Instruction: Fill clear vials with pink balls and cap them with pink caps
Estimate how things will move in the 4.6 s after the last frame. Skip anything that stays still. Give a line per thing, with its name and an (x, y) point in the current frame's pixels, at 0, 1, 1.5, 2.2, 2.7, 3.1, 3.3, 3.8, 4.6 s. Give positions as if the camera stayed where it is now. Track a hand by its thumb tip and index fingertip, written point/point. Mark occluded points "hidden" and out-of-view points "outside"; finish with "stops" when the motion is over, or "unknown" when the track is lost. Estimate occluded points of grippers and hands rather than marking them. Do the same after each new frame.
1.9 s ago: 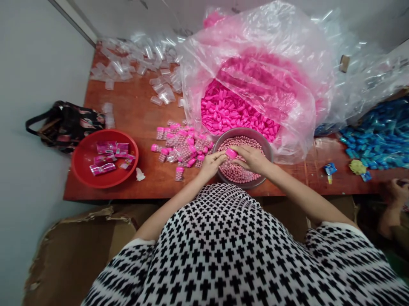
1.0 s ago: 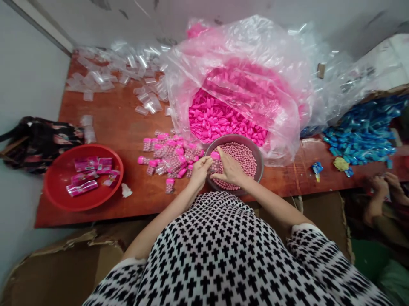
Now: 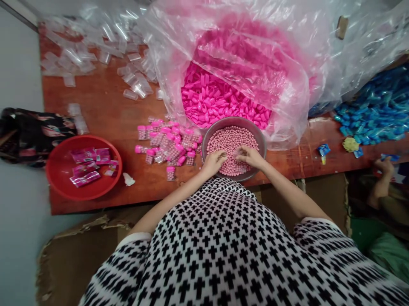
clear plastic vial: (235, 156) (224, 156) (225, 152) (221, 160) (218, 153) (217, 151) (215, 148) (223, 133) (226, 151)
pink plastic cap: hidden hidden hidden hidden hidden hidden (255, 115) (233, 137) (229, 148)
left hand: (227, 159)/(229, 154) (211, 154)/(212, 148) (226, 155)/(226, 149) (226, 158)/(226, 153) (223, 155)/(221, 150) (220, 149)/(220, 146) (219, 146)/(219, 143) (224, 135)/(224, 132) (227, 153)/(230, 147)
right hand: (236, 157)/(235, 152) (226, 160)/(223, 159) (230, 158)/(228, 149) (240, 168)/(241, 163) (241, 148)/(245, 146) (252, 111)/(254, 112) (254, 113)/(253, 115) (237, 142)/(236, 141) (232, 152)/(229, 146)

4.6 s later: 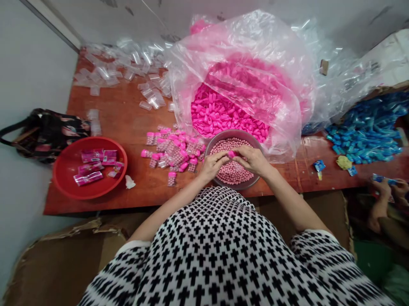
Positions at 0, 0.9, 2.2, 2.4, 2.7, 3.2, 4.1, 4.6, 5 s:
clear plastic vial: (237, 167) (237, 167) (235, 165) (231, 161) (227, 161) (228, 158) (222, 154) (221, 149) (230, 138)
left hand: (229, 158)/(232, 154) (225, 154)/(226, 149) (208, 156)/(208, 149) (217, 160)/(218, 156) (211, 157)/(213, 154) (226, 160)/(228, 154) (225, 154)/(225, 152) (225, 148)/(225, 147) (233, 140)/(233, 138)
right hand: (233, 158)/(230, 153) (243, 156)/(238, 151) (235, 169)/(231, 166) (232, 162)/(231, 161) (226, 164)/(227, 166) (232, 159)/(228, 156) (243, 145)/(241, 144) (253, 123)/(251, 124) (246, 143)/(243, 142)

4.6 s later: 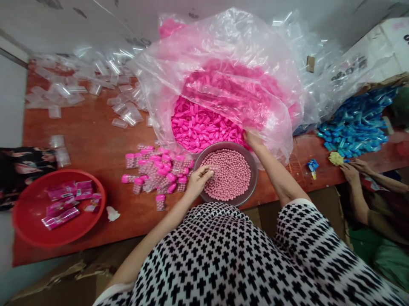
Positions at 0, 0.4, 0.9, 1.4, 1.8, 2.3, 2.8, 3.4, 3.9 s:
clear plastic vial: (210, 172) (218, 162) (221, 177) (221, 181) (219, 181) (218, 185) (220, 186) (179, 197) (118, 191)
pink plastic cap: hidden (233, 157) (228, 172) (227, 178) (222, 178) (220, 182) (221, 182) (179, 192) hidden
left hand: (213, 172)/(214, 167) (220, 166)/(221, 160) (223, 180)/(223, 173) (222, 183)/(224, 175) (220, 182)/(224, 175) (221, 185)/(223, 180) (217, 186)/(220, 180) (177, 193)/(184, 187) (114, 185)/(122, 180)
right hand: (243, 133)/(241, 133) (237, 163)/(234, 161) (232, 178)/(231, 181) (229, 180)/(233, 179) (224, 183)/(219, 177) (221, 187)/(218, 183) (225, 184)/(221, 177) (179, 191)/(178, 190) (113, 186)/(118, 183)

